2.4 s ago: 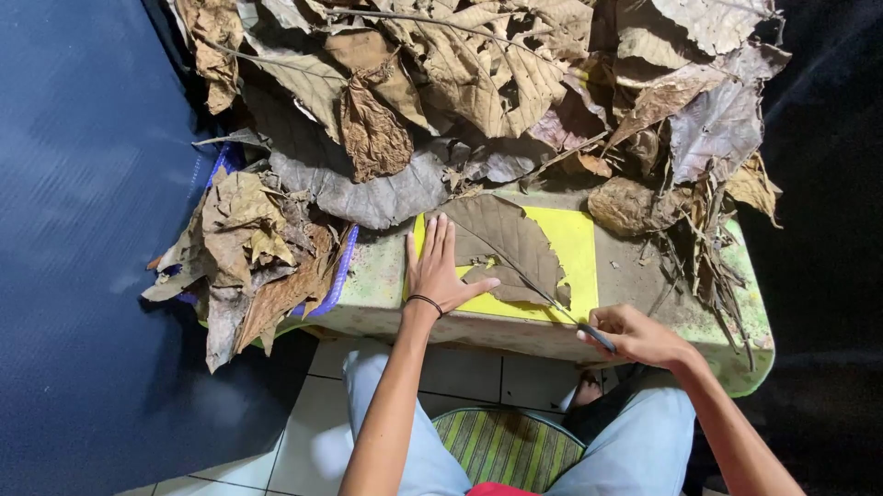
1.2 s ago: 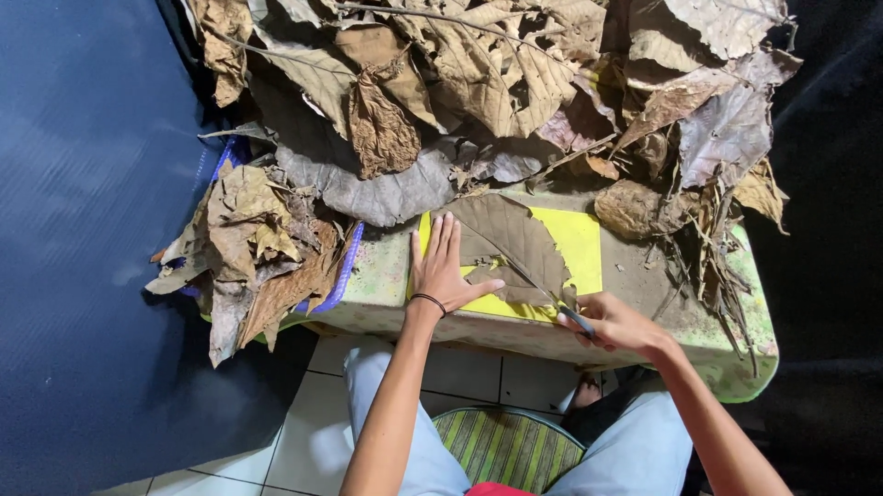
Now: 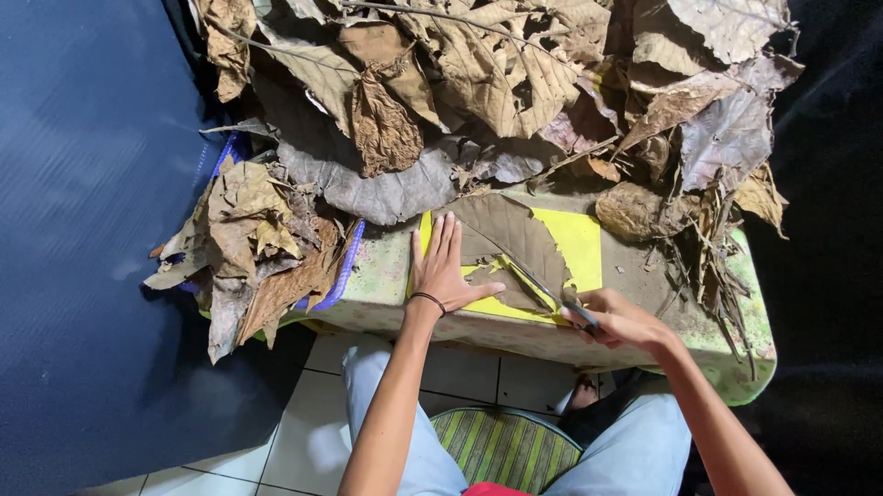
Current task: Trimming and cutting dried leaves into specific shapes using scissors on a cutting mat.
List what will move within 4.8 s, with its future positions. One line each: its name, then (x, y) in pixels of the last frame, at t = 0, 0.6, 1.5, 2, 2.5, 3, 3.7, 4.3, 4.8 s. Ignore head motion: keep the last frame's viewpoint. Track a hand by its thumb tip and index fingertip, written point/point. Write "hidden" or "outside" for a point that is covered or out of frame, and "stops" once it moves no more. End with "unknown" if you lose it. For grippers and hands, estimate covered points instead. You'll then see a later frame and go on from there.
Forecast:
black-handled scissors: (557, 299) (556, 294) (539, 279) (534, 275) (532, 277) (524, 271) (510, 268) stops
brown dried leaf: hidden (509, 245) (505, 243) (505, 231) (507, 229) stops
right hand: (566, 312)/(578, 328) (559, 306)/(575, 320) (553, 291)/(569, 305) (546, 285)/(564, 299) (546, 291)/(559, 301) (529, 281)/(544, 296) (518, 283)/(534, 294) (522, 281)/(534, 289) (515, 282)/(526, 286)

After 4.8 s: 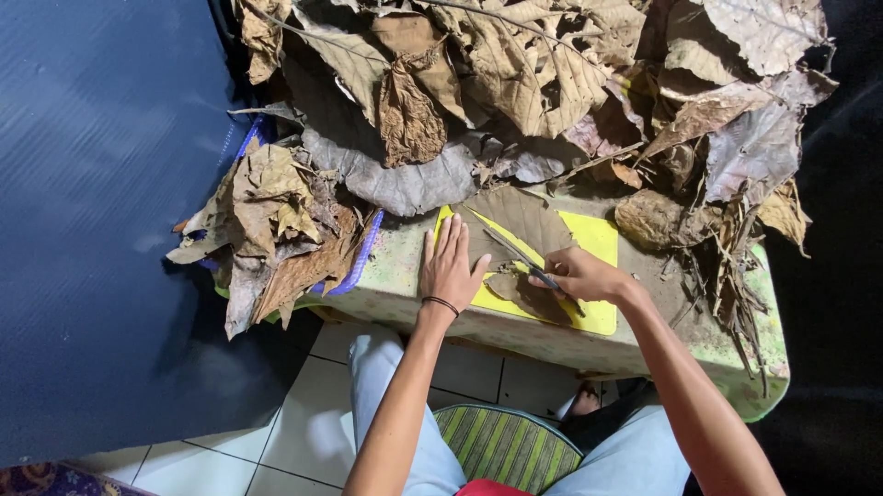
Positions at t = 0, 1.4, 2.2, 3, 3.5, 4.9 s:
black-handled scissors: (530, 266) (511, 254) (500, 244) (489, 237) (543, 265) (629, 290)
brown dried leaf: (527, 225) (524, 221) (518, 214) (512, 206) (529, 226) (529, 226)
long leaf midrib: hidden (561, 288) (561, 288) (561, 288) (561, 288) (529, 249)
right hand: (536, 283)/(547, 288) (516, 267)/(525, 275) (513, 258)/(516, 266) (507, 243)/(509, 253) (555, 273)/(560, 280) (560, 276)/(560, 272)

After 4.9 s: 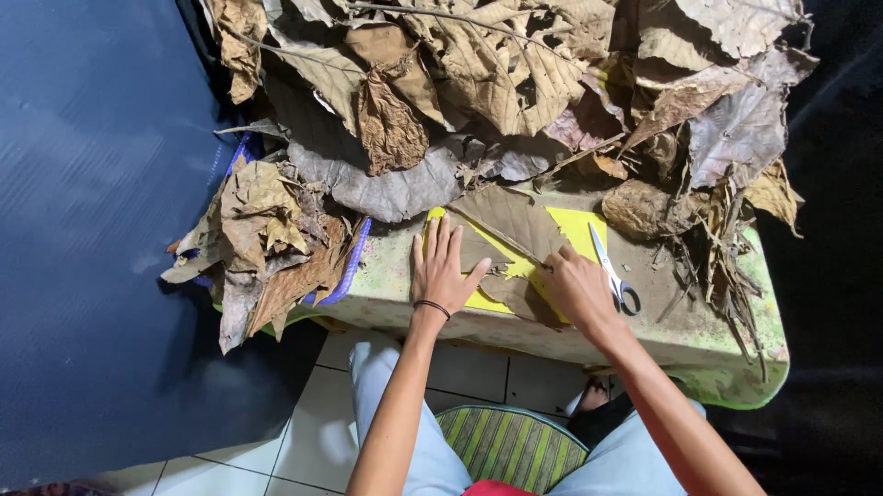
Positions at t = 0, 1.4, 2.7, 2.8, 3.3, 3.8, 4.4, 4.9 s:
brown dried leaf: (516, 222) (516, 222) (520, 250) (510, 259) (495, 269) (394, 192) (235, 178) (231, 190)
torn brown leaf half: (497, 280) (497, 280) (490, 284) (482, 284) (502, 300) (420, 258) (234, 229) (229, 240)
long leaf midrib: (513, 247) (734, 237) (714, 238) stops
left hand: (488, 262)/(459, 228) (482, 260)/(451, 223) (458, 250)/(450, 245) (457, 248)/(448, 242) (493, 255)/(458, 245) (390, 191)/(345, 177) (233, 183)/(215, 149) (242, 204)/(239, 186)
right hand: (548, 272)/(549, 267) (741, 273)/(750, 277) (547, 229)/(544, 227) (534, 237)/(533, 232) (508, 253)/(517, 242) (408, 180)/(424, 164) (251, 174)/(274, 162) (254, 196)/(257, 189)

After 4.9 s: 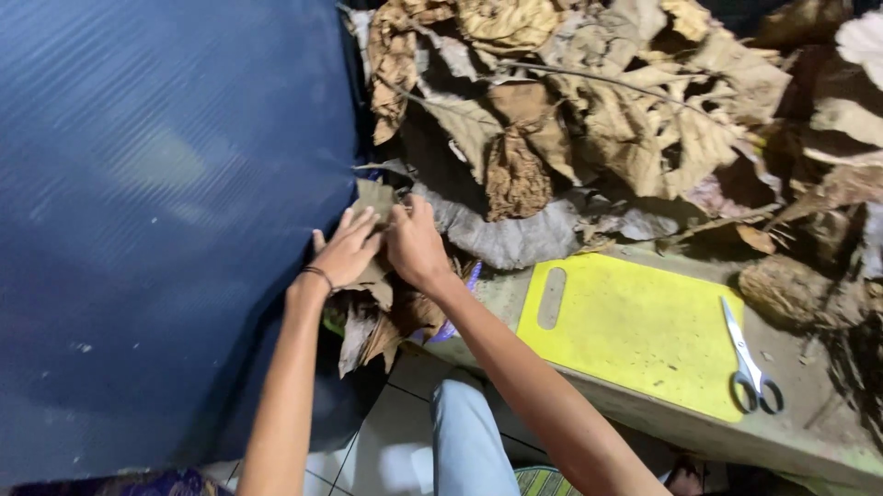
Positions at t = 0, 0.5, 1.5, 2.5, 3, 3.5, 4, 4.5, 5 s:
black-handled scissors: (746, 365) (746, 365) (746, 365) (746, 365) (746, 365) (746, 365) (785, 377) (771, 378) (759, 426)
brown dried leaf: (373, 220) (391, 230) stops
ragged gray dried leaf: (864, 44) (864, 44) outside outside (679, 324) (671, 372) (643, 341) (640, 337) (637, 336)
left hand: (379, 235)/(377, 217) (503, 174)/(504, 155) outside outside (569, 285)/(562, 279) (622, 335)/(621, 316) (714, 390)/(717, 351) stops
right hand: (394, 231)/(398, 225) (557, 223)/(556, 211) outside outside (778, 336)/(783, 336) (743, 373)/(750, 381) (787, 410)/(801, 412) (785, 420)/(789, 421) (769, 437)/(752, 461)

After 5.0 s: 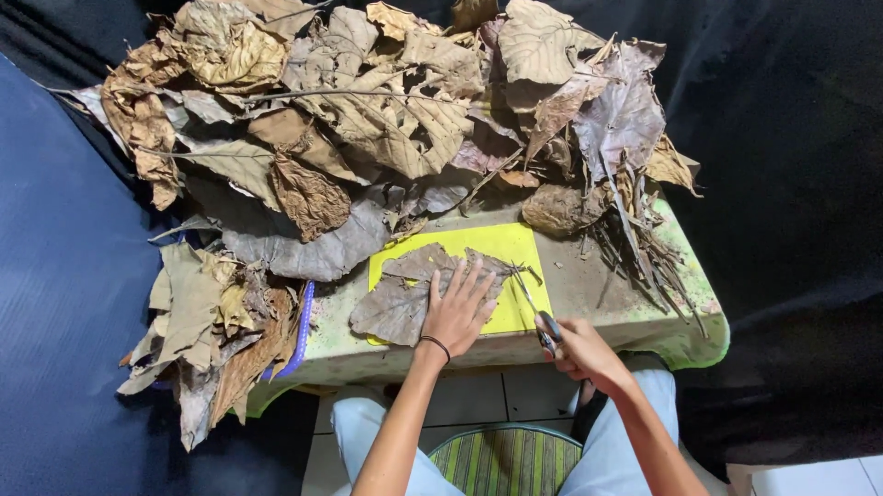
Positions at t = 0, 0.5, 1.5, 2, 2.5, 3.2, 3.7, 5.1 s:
black-handled scissors: (537, 314) (531, 312) (524, 296) (526, 281) stops
ragged gray dried leaf: (418, 292) (418, 292) (417, 292) (417, 290) (416, 291) (417, 292) (417, 290) (431, 280)
small leaf stem tip: (521, 269) (521, 269) (521, 269) (521, 269) (521, 269) (533, 245) (644, 227) hidden
left hand: (495, 303)/(493, 276) (495, 303)/(491, 276) (495, 304)/(492, 276) (491, 304)/(492, 277) (490, 302)/(489, 273) (492, 303)/(488, 273) (493, 304)/(489, 274) (488, 304)/(459, 263)
right hand: (541, 319)/(546, 342) (528, 312)/(538, 339) (533, 318)/(540, 331) (541, 303)/(541, 308) (563, 271)/(558, 265) (550, 256)/(543, 253) (656, 245)/(652, 230) (541, 301)/(547, 301)

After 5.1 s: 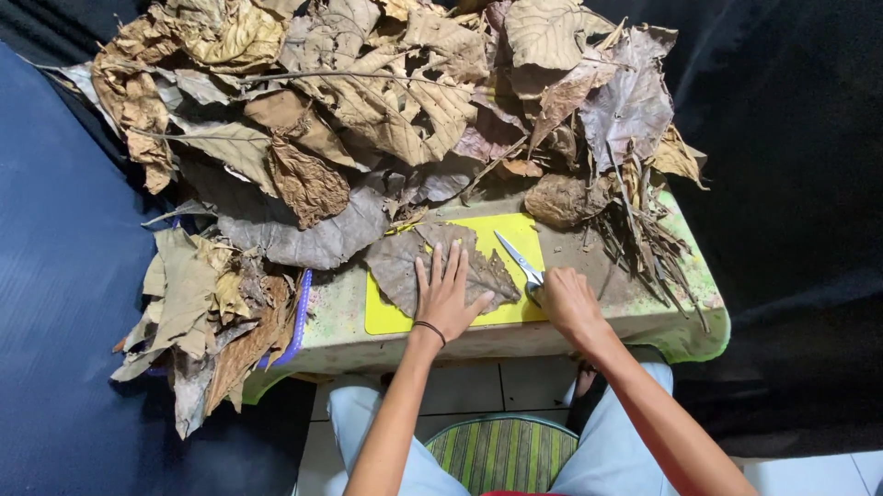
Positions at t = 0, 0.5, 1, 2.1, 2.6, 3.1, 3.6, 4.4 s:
black-handled scissors: (528, 271) (544, 281) (567, 334) (555, 337) (553, 335) (552, 337) (543, 331) (540, 328)
left hand: (492, 295)/(464, 252) (495, 306)/(481, 259) stops
right hand: (544, 294)/(550, 293) (568, 296)/(572, 308) (581, 348)/(591, 366) (571, 352)/(578, 363) (570, 351)/(578, 361) (573, 354)/(574, 363) (557, 345)/(567, 356) (554, 341)/(558, 351)

